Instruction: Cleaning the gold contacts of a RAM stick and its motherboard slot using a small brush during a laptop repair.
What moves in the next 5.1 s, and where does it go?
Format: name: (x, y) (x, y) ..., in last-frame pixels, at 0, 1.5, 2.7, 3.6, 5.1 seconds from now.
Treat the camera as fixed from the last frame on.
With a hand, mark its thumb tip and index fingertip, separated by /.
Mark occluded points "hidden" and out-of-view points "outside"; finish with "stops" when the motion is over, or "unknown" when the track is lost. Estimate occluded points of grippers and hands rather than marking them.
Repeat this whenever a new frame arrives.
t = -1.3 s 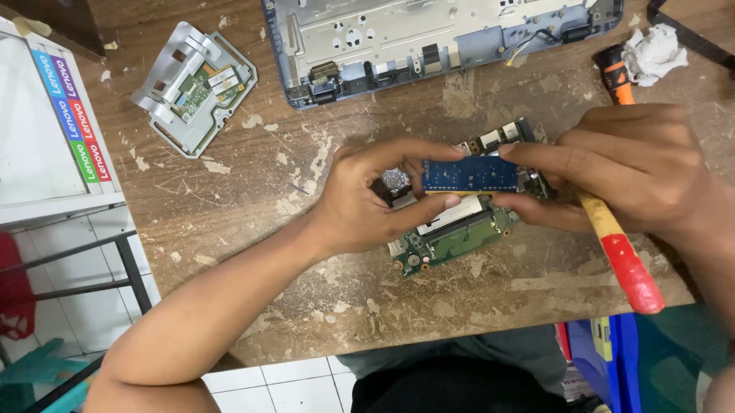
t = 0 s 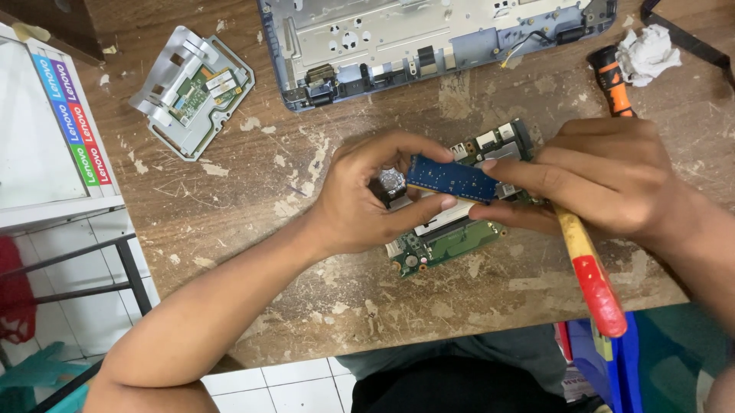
blue RAM stick: (451, 179) (456, 184) (481, 172) (450, 181) (481, 175)
small paintbrush with red-tipped wooden handle: (575, 241) (573, 266) (617, 238) (570, 257) (615, 237)
left hand: (448, 195)/(441, 156) (444, 200)/(444, 150) (440, 182)/(433, 137) stops
right hand: (472, 211)/(491, 166) (476, 212)/(502, 178) (511, 213)/(528, 165) (468, 212)/(492, 176) (513, 207)/(519, 160)

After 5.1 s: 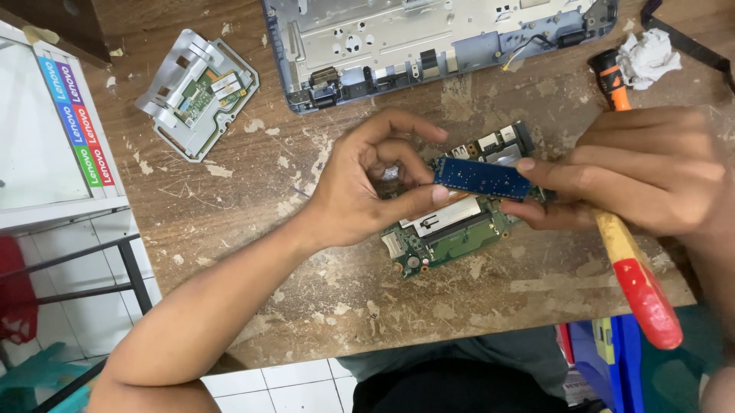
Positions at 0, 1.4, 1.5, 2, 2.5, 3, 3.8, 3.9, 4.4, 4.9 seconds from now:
blue RAM stick: (482, 179) (446, 213) (449, 225) (457, 234) (460, 219) (473, 200) (463, 202) (463, 198) (455, 106) (450, 104)
small paintbrush with red-tipped wooden handle: (616, 241) (562, 247) (544, 253) (525, 267) (538, 255) (554, 223) (542, 209) (540, 213) (638, 84) (620, 124)
left hand: (445, 197)/(439, 141) (444, 232)/(470, 164) (446, 241)/(483, 174) (448, 254)/(487, 176) (455, 255)/(488, 176) (451, 246)/(479, 141) (442, 198)/(454, 146) (459, 208)/(462, 148) (456, 96)/(449, 78) (454, 91)/(448, 70)
right hand: (514, 210)/(520, 164) (484, 231)/(471, 185) (485, 240)/(460, 194) (473, 249)/(456, 203) (484, 224)/(471, 183) (480, 228)/(484, 164) (480, 233)/(461, 159) (473, 225)/(459, 155) (548, 60)/(541, 26) (523, 115)/(522, 102)

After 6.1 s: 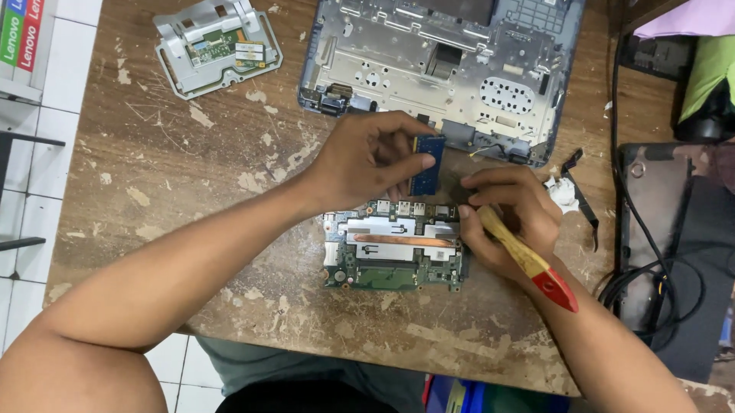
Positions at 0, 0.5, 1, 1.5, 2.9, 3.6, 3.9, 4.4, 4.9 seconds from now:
blue RAM stick: (426, 165) (429, 168) (438, 175) (436, 170) (437, 165) (437, 171) (432, 171) (432, 173) (433, 178)
small paintbrush with red-tipped wooden handle: (517, 248) (511, 233) (487, 235) (518, 233) (517, 232) (510, 228) (506, 222) (507, 225) (497, 221)
left hand: (420, 163)/(431, 143) (424, 164)/(435, 148) (418, 174)/(442, 152) (415, 170)/(438, 151) (414, 164)/(435, 144) (411, 171)/(437, 152) (410, 168)/(438, 149) (411, 174)/(439, 154) (419, 181)/(443, 157)
right hand: (463, 201)/(470, 201) (467, 193)/(479, 195) (452, 215)/(453, 207) (471, 200)/(494, 194) (475, 192)/(490, 196) (475, 190)/(486, 193) (476, 197)/(502, 198) (478, 185)/(487, 190) (463, 206)/(498, 196)

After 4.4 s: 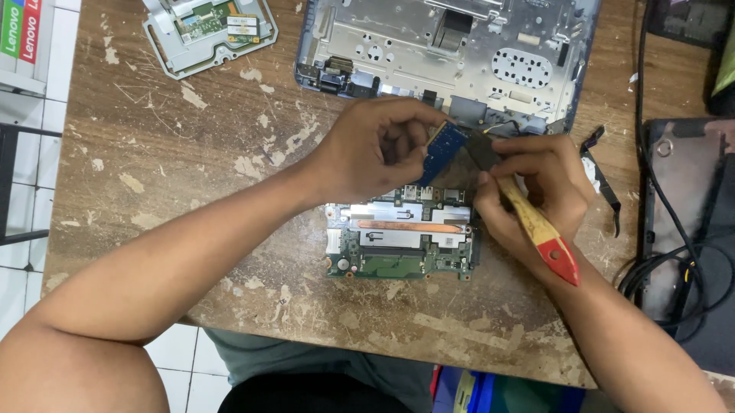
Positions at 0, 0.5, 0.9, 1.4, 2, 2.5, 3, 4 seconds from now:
blue RAM stick: (440, 153) (441, 159) (440, 152) (438, 160) (437, 146) (419, 144) (421, 140) (421, 133)
small paintbrush with red-tipped wooden handle: (521, 208) (511, 204) (518, 211) (507, 204) (522, 210) (509, 201) (495, 201) (489, 210)
left hand: (417, 154)/(447, 132) (426, 162)/(452, 135) (428, 160)/(448, 129) (427, 159)/(451, 131) (418, 150)/(441, 123) (423, 141)/(448, 127) (430, 143)/(441, 120) (438, 137)/(447, 115)
right hand: (490, 164)/(499, 170) (473, 188)/(513, 176) (481, 172)/(496, 174) (470, 189)/(499, 176) (490, 170)/(504, 169) (478, 176)/(502, 167) (461, 185)/(488, 173) (443, 201)/(465, 188)

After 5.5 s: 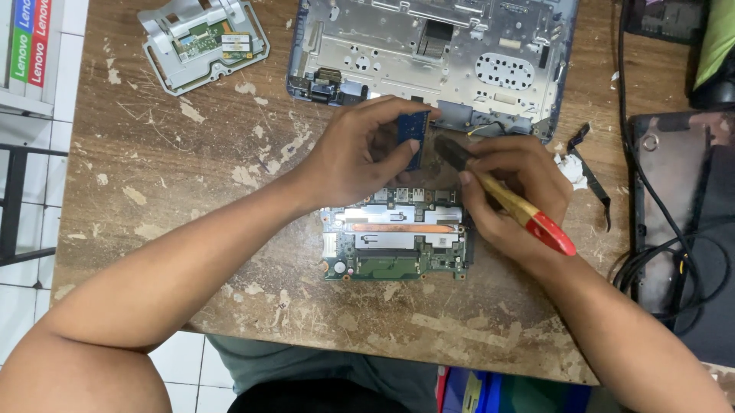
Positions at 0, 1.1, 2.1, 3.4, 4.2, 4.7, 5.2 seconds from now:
blue RAM stick: (411, 140) (427, 148) (425, 136) (426, 135) (423, 131) (427, 137) (425, 144)
small paintbrush with red-tipped wooden handle: (501, 193) (504, 202) (507, 197) (512, 212) (510, 199) (521, 203) (514, 190)
left hand: (417, 148)/(437, 117) (422, 171)/(438, 118) (418, 154)/(430, 105) (417, 150)/(429, 101) (414, 145)/(427, 96) (414, 151)/(431, 101) (415, 158)/(436, 112)
right hand: (463, 169)/(479, 166) (457, 186)/(479, 174) (462, 177)/(483, 172) (461, 201)/(485, 188) (464, 176)/(479, 175) (476, 186)/(500, 174) (471, 166)/(492, 163)

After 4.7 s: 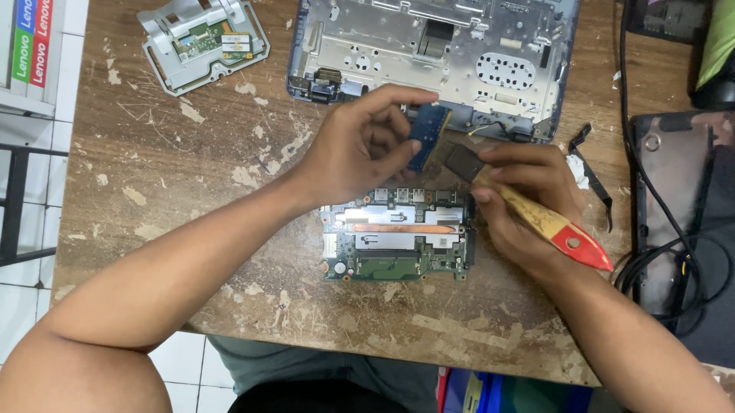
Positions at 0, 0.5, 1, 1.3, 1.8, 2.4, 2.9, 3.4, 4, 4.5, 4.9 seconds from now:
blue RAM stick: (427, 138) (425, 145) (424, 150) (426, 146) (427, 144) (426, 139) (425, 155) (427, 141) (417, 134) (414, 130) (416, 123)
small paintbrush with red-tipped wooden handle: (521, 204) (515, 191) (520, 202) (518, 191) (530, 196) (515, 185) (516, 199) (511, 182) (521, 193) (511, 188) (511, 186)
left hand: (414, 151)/(431, 101) (415, 159)/(436, 112) (414, 169)/(439, 120) (417, 161)/(433, 113) (416, 161)/(430, 109) (419, 152)/(425, 99) (419, 167)/(439, 126) (418, 153)/(431, 106) (407, 146)/(433, 106) (415, 139)/(427, 116) (409, 132)/(423, 99)
right hand: (476, 187)/(500, 175) (471, 167)/(493, 163) (474, 194)/(505, 174) (479, 163)/(503, 167) (486, 183)/(514, 166) (474, 161)/(500, 166) (476, 192)/(505, 177) (476, 157)/(496, 159) (486, 180)/(512, 163) (467, 167)/(486, 158) (471, 166)/(485, 161)

